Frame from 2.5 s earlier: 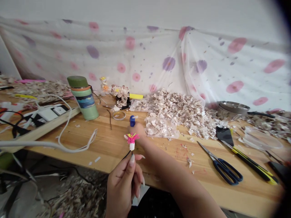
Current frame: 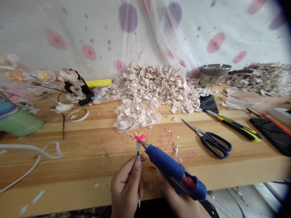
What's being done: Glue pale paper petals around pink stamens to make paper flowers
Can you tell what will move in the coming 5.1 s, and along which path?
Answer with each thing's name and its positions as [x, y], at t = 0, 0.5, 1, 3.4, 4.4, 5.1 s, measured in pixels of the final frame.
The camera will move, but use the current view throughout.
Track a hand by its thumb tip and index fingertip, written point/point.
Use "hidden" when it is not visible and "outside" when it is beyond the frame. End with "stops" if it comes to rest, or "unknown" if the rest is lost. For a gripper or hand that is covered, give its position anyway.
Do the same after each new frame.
pink stamen flower on wire stem: [138, 145] [138, 144] [138, 143] [97, 155] [72, 173] [139, 103]
blue hot glue gun: [173, 171] [172, 170] [172, 169] [147, 149] [89, 128] [89, 128]
left hand: [139, 158]/[145, 160] [139, 159]/[145, 164] [138, 158]/[145, 159] [100, 172]/[112, 170] [72, 202]/[94, 187] [138, 111]/[143, 117]
right hand: [162, 172]/[161, 176] [161, 171]/[165, 186] [160, 172]/[164, 184] [137, 159]/[139, 159] unknown

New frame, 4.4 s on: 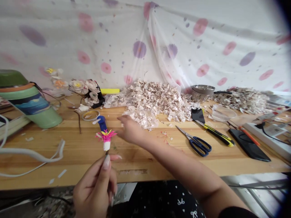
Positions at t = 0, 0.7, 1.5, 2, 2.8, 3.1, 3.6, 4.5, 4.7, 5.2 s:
pink stamen flower on wire stem: [107, 144] [144, 109] [143, 113] [149, 120] [149, 121] [149, 123] [150, 124] [151, 125] stops
pale paper petal: hidden hidden [154, 112] [151, 123] [160, 116] [159, 119] [154, 122] stops
left hand: [110, 156]/[116, 157] [144, 115]/[146, 119] [144, 117]/[144, 125] [152, 124]/[150, 132] [146, 127]/[146, 134] [146, 129]/[146, 136] [148, 130]/[145, 139] [148, 131]/[144, 141] stops

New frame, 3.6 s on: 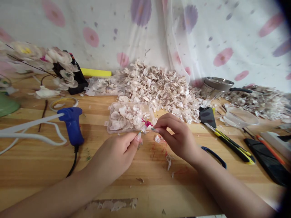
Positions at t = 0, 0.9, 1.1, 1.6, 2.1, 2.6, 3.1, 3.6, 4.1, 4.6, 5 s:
pale paper petal: [151, 127] [151, 127] [150, 127] [151, 127] [153, 126] [151, 124] [152, 124] [152, 123] [153, 124] [154, 122] [156, 121]
left hand: [140, 138]/[133, 153] [140, 139]/[132, 155] [140, 140]/[132, 156] [141, 142]/[133, 157] [141, 141]/[134, 157] [140, 136]/[132, 156] [140, 137]/[132, 156] [140, 139]/[130, 158] [140, 139]/[131, 158] [143, 137]/[142, 152] [143, 137]/[144, 150]
right hand: [155, 128]/[155, 132] [156, 125]/[155, 127] [155, 126]/[155, 127] [156, 126]/[155, 128] [160, 125]/[159, 121] [156, 133]/[149, 129] [157, 132]/[150, 127] [158, 132]/[150, 126] [162, 133]/[151, 127] [165, 134]/[155, 128] [171, 133]/[168, 129]

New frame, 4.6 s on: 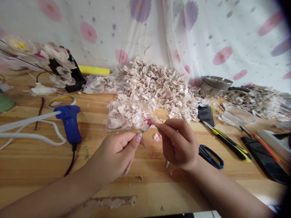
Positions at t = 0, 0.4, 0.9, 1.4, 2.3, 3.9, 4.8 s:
pink stamen flower on wire stem: [146, 127] [147, 127] [142, 131] [138, 143] [143, 132] [142, 124] hidden
blue hot glue gun: [70, 122] [70, 122] [70, 122] [70, 122] [70, 122] [70, 122] [63, 124]
pale paper petal: [153, 121] [155, 119] [151, 134] [149, 148] hidden hidden hidden
left hand: [142, 135]/[141, 150] [142, 135]/[143, 148] [134, 143]/[139, 150] [129, 140]/[135, 147] [140, 135]/[138, 143] [149, 134]/[143, 142] unknown
right hand: [164, 132]/[155, 126] [171, 132]/[168, 127] [170, 144]/[181, 150] [163, 142]/[162, 146] [165, 120]/[167, 126] [141, 128]/[138, 136] [75, 128]/[82, 117]

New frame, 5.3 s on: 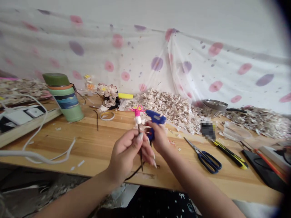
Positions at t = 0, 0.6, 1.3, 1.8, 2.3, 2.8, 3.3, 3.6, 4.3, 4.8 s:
pink stamen flower on wire stem: [138, 119] [159, 127] stops
blue hot glue gun: [143, 135] [180, 145] [177, 146] [177, 146] [177, 146] [175, 146] [177, 147] [177, 147] [180, 145] [178, 146]
left hand: [146, 135]/[147, 141] [163, 134]/[161, 139] [162, 136]/[161, 141] stops

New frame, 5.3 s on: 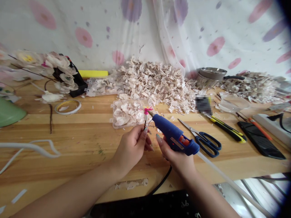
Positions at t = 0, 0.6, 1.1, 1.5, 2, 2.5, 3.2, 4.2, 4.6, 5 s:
pink stamen flower on wire stem: [146, 116] [146, 116] [146, 116] [145, 116] [146, 117] [146, 116] [146, 116] [48, 203] outside [100, 120]
blue hot glue gun: [174, 135] [173, 136] [173, 135] [173, 135] [174, 137] [175, 136] [175, 136] [86, 106] [76, 111] [77, 113]
right hand: [154, 137]/[163, 144] [153, 137]/[163, 145] [154, 137]/[163, 145] [155, 138]/[160, 140] [156, 136]/[164, 143] [156, 135]/[164, 145] [156, 135]/[166, 146] [72, 110]/[82, 113] [75, 114]/[95, 109] unknown

